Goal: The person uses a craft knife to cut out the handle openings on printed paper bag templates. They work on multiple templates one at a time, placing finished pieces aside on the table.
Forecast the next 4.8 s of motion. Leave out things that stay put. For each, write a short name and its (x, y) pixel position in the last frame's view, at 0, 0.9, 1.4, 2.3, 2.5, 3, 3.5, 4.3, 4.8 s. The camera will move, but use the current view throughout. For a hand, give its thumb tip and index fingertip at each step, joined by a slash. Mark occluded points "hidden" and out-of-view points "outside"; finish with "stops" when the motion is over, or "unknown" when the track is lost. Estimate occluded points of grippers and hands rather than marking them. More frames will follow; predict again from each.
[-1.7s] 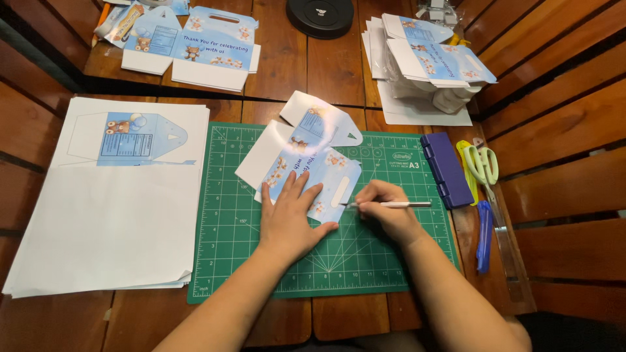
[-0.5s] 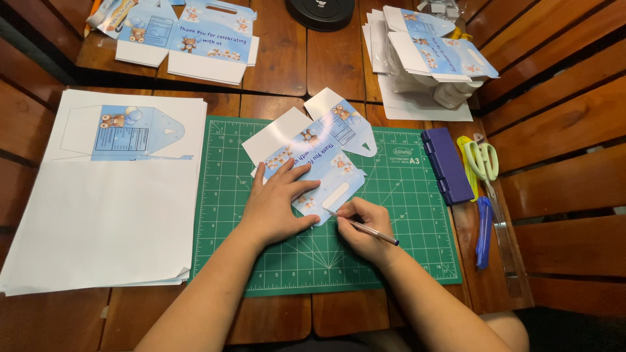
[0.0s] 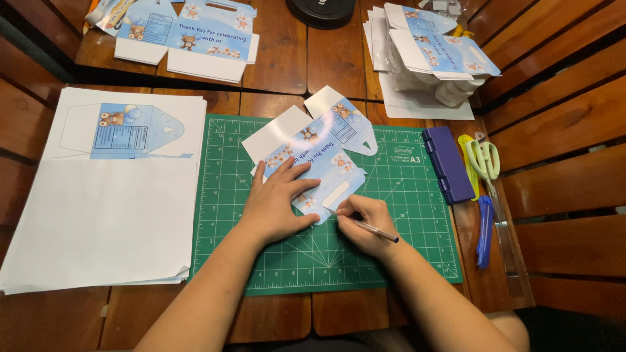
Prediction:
silver craft knife: (365, 227) (369, 216) (370, 216) (371, 206) (371, 206) (372, 200) (372, 199) (373, 197) (387, 174)
left hand: (317, 221)/(319, 184) (317, 220)/(319, 185) (316, 220)/(319, 185) (316, 220)/(319, 186) (316, 221)/(318, 185) (316, 221)/(318, 185) (315, 221)/(318, 185) (316, 221)/(319, 185) (314, 216)/(306, 171)
right hand: (339, 218)/(340, 217) (345, 214)/(346, 213) (345, 214)/(347, 214) (346, 211)/(347, 211) (345, 211)/(347, 211) (344, 207)/(346, 207) (344, 206)/(343, 206) (346, 207)/(346, 206) (363, 160)/(358, 162)

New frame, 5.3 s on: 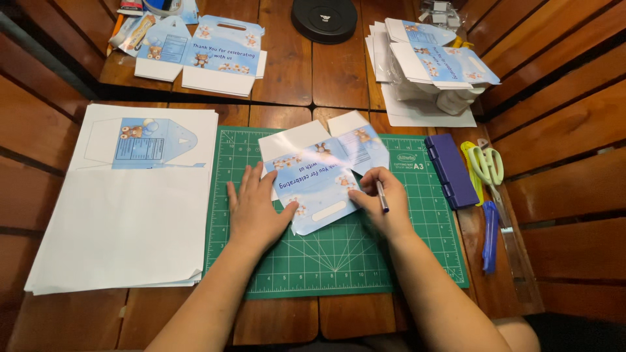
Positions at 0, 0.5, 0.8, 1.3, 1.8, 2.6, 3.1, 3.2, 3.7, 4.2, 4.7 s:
blue printed paper bag template: (322, 172) (336, 164) (328, 172) (328, 171) (330, 174) (343, 175) stops
silver craft knife: (380, 193) (397, 204) (371, 222) (354, 241) (344, 242) (359, 219) (347, 214) (345, 214) (340, 220) stops
left hand: (296, 205)/(274, 173) (314, 209)/(310, 234) (305, 195)/(295, 196) (296, 203)/(290, 198) (299, 201)/(296, 195) (284, 195)/(286, 183) (288, 198)/(290, 189) stops
right hand: (350, 193)/(364, 184) (361, 185)/(380, 185) (343, 209)/(358, 207) (328, 227)/(338, 227) (324, 227)/(330, 230) (345, 199)/(327, 201) (318, 210)/(319, 203) (317, 212)/(320, 205) (314, 213)/(315, 208) (313, 213)/(315, 211) (313, 214)/(315, 215)

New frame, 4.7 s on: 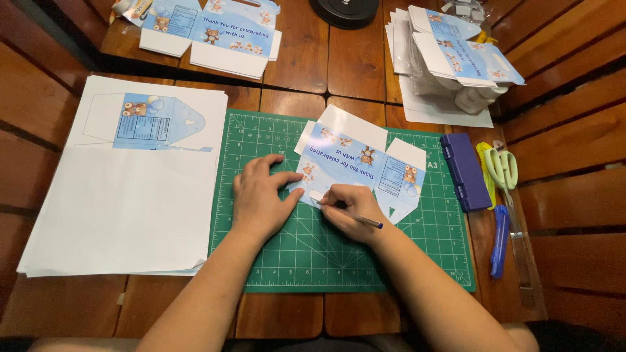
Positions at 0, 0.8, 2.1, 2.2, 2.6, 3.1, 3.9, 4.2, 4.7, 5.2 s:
blue printed paper bag template: (357, 166) (357, 166) (366, 173) (363, 178) (363, 197) (365, 194) stops
silver craft knife: (351, 214) (353, 211) (382, 185) (387, 168) (389, 194) (352, 209) (346, 214) (346, 214) (350, 212) (351, 211)
left hand: (299, 192)/(300, 179) (299, 193)/(300, 180) (304, 199)/(297, 177) (304, 193)/(297, 173) (307, 172)/(302, 151) (308, 185)/(312, 166) stops
right hand: (324, 207)/(326, 209) (327, 206)/(330, 209) (359, 163)/(361, 164) (359, 153)/(364, 153) (364, 177)/(370, 175) (330, 198)/(331, 194) (327, 202)/(327, 201) (326, 202)/(326, 203) (328, 200)/(331, 203) (329, 202)/(332, 204)

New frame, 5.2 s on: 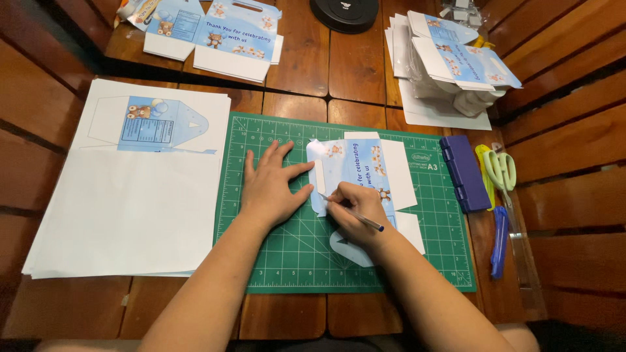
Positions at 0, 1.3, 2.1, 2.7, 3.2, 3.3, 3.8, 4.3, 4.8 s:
silver craft knife: (352, 213) (357, 208) (359, 206) (361, 201) (361, 198) (361, 197) (362, 194) (363, 193) (370, 179)
right hand: (331, 204)/(334, 206) (333, 204)/(338, 206) (333, 205)/(339, 204) (336, 201)/(343, 201) (335, 200)/(340, 201) (334, 201)/(341, 200) (335, 200)/(342, 200) (338, 199)/(339, 198) (345, 193)/(350, 188)

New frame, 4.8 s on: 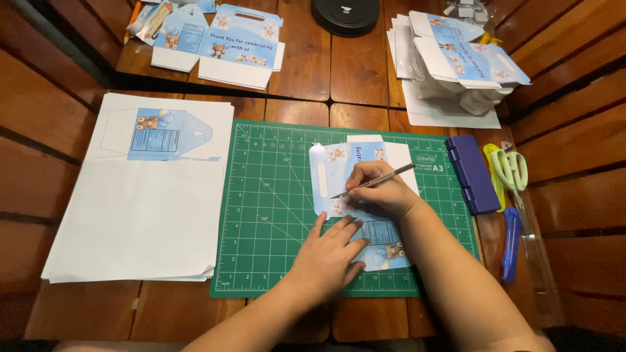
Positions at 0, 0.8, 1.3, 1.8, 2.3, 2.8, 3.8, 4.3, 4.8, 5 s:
blue printed paper bag template: (366, 198) (347, 230) stops
silver craft knife: (374, 181) (386, 196) (371, 195) (367, 199) (365, 197) (363, 200) (367, 200) (369, 199) stops
left hand: (362, 265)/(366, 242) (317, 232)/(323, 208) (322, 226)/(327, 194) stops

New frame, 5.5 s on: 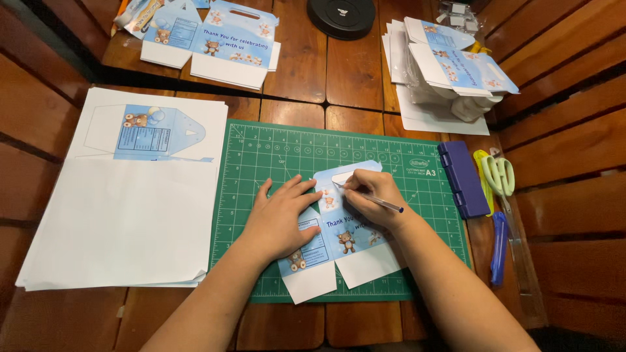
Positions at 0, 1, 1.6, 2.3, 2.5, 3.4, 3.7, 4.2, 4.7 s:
blue printed paper bag template: (338, 231) (339, 231) (338, 230) (338, 231) (338, 231) (345, 228) (342, 234) (323, 218) (357, 163)
silver craft knife: (371, 198) (375, 192) (376, 187) (377, 186) (381, 181) (422, 197) (457, 189) (430, 200) (449, 197)
left hand: (317, 231)/(321, 197) (316, 231)/(320, 197) (315, 230)/(321, 198) (316, 231)/(321, 197) (316, 231)/(321, 197) (346, 185)/(333, 169) (338, 186)/(336, 167) (335, 181)/(335, 155) (295, 183)/(294, 164)
right hand: (347, 192)/(350, 193) (350, 191)/(353, 190) (352, 189)/(354, 189) (355, 188)/(357, 189) (353, 185)/(356, 182) (403, 171)/(406, 165) (438, 169)/(432, 164) (394, 214)/(402, 189) (408, 180)/(428, 175)

